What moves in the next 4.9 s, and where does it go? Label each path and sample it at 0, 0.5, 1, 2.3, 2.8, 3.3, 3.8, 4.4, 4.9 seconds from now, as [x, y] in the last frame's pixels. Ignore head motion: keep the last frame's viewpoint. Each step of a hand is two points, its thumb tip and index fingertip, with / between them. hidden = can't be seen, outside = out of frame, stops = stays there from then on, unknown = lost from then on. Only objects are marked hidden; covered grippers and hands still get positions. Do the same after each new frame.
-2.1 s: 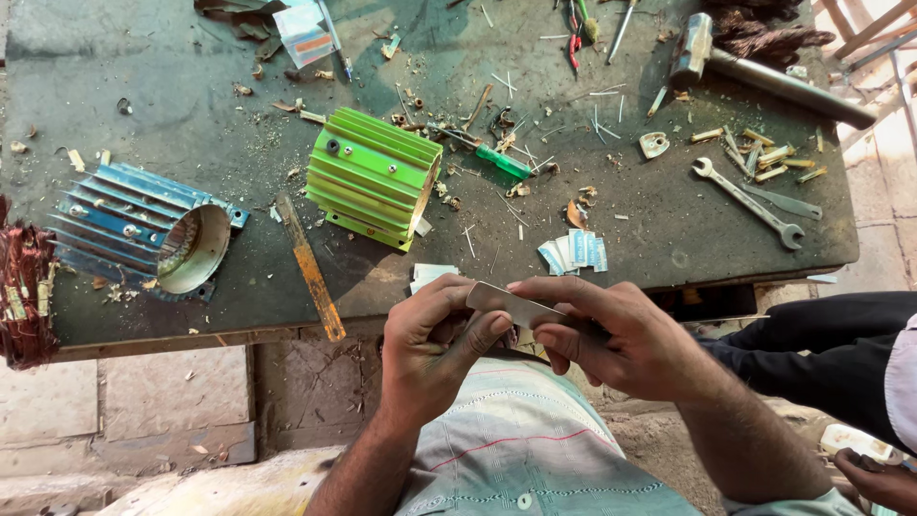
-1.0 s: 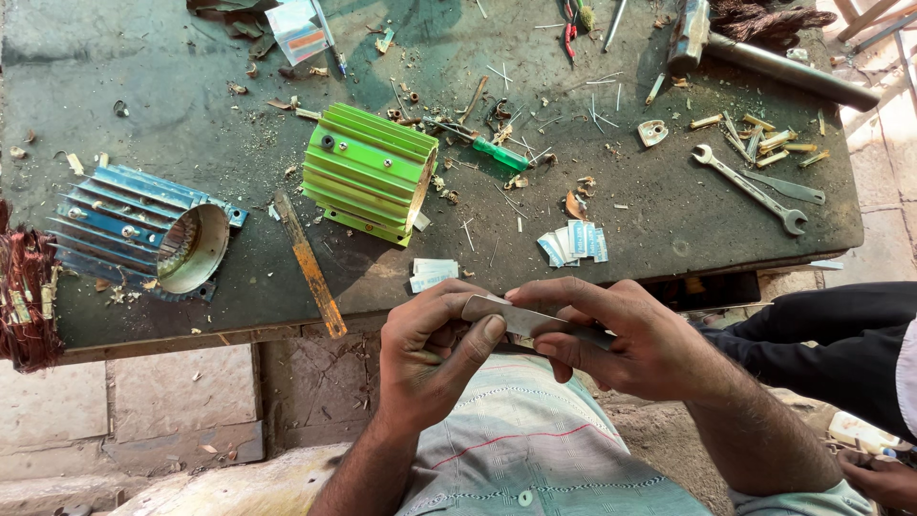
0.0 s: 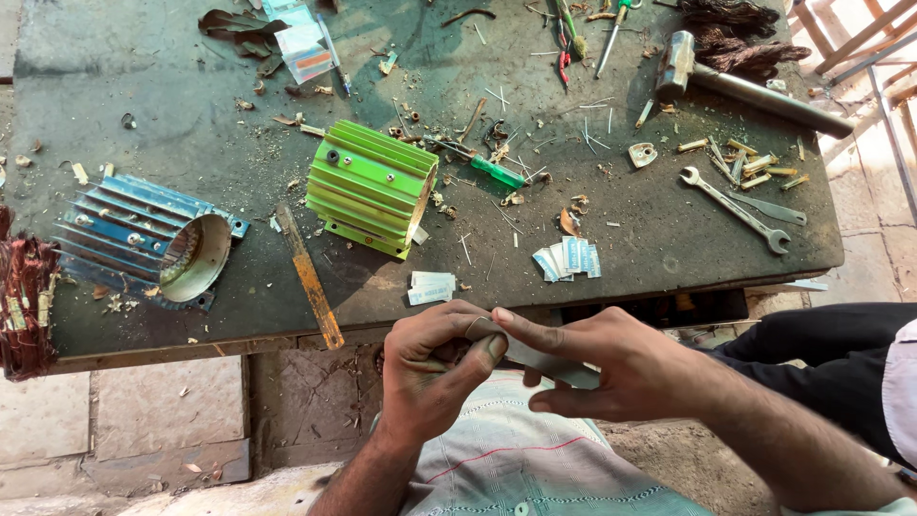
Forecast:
flat steel blade: [549, 363] [541, 301] [590, 286] [611, 339] [527, 318] [523, 339] [606, 327] [544, 369] [607, 339]
small white insulation paper piece: hidden [502, 317] [520, 324] [527, 358] [521, 350] [522, 383] [492, 384] [470, 358] [560, 330]
left hand: [494, 343]/[502, 334] [508, 337]/[504, 320] [515, 330]/[511, 314] [523, 362]/[519, 350] [519, 353]/[510, 342] [519, 370]/[517, 358] [487, 360]/[491, 353] [506, 372]/[493, 316] [572, 361]/[553, 365]
right hand: [535, 409]/[497, 311] [559, 333]/[542, 276] [544, 329]/[530, 318] [541, 362]/[543, 349] [543, 331]/[521, 332] [541, 360]/[526, 363] [593, 361]/[574, 373] [512, 389]/[528, 379] [584, 354]/[594, 359]

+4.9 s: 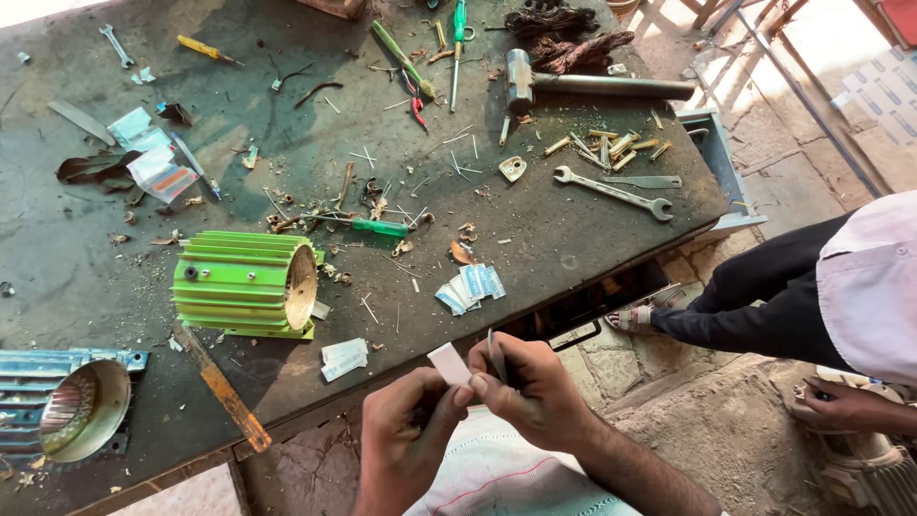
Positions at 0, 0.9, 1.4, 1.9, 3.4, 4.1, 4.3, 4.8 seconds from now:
flat steel blade: [497, 358] hidden hidden [475, 272] [493, 219] [501, 213] [503, 215] [512, 204]
small white insulation paper piece: [450, 364] [521, 361] [515, 344] [465, 301] [481, 246] [488, 240] [490, 241] [493, 226]
left hand: [467, 391]/[454, 400] [565, 366]/[556, 372] [542, 370]/[530, 384] [433, 350]/[430, 354] [384, 336]/[353, 312] [386, 332]/[368, 321] [381, 331]/[366, 321] [377, 329]/[364, 327]
right hand: [477, 380]/[492, 381] [556, 366]/[512, 347] [599, 298]/[558, 265] [477, 307]/[452, 263] [493, 251]/[483, 218] [499, 244]/[490, 211] [498, 244]/[493, 213] [503, 231]/[504, 198]

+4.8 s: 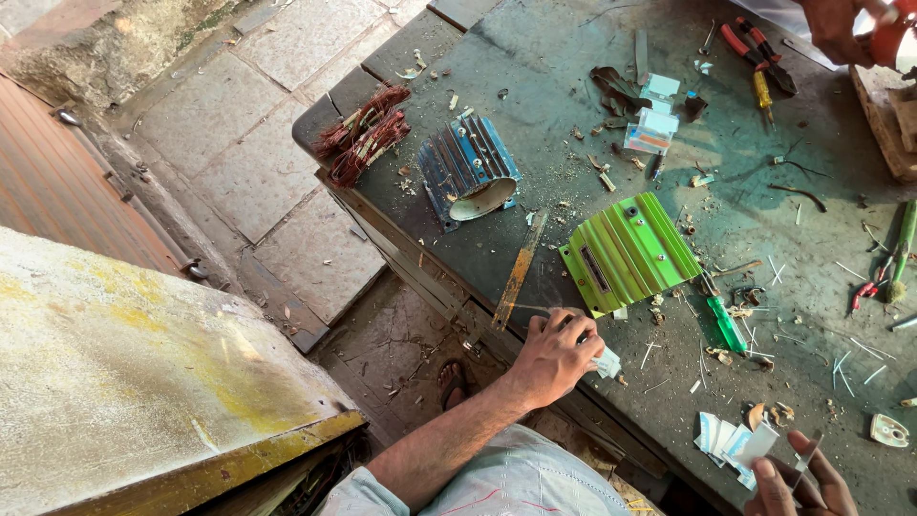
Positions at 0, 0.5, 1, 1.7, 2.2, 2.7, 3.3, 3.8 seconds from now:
flat steel blade: [805, 462] [796, 463] [794, 462] [818, 455] outside outside outside [718, 493]
small white insulation paper piece: [603, 361] [594, 355] [623, 372] [642, 361] [699, 428] [705, 479] [702, 458] hidden
left hand: [595, 369]/[592, 357] [601, 367]/[592, 355] [631, 377]/[622, 377] [644, 368]/[649, 360] [689, 428]/[707, 449] [710, 493]/[716, 481] [695, 471]/[716, 447] [707, 492]/[715, 480]
right hand: [766, 462]/[800, 446] [760, 465]/[791, 450] [758, 467]/[788, 449] [786, 451]/[833, 432] outside outside outside/[771, 501] outside/[743, 477]

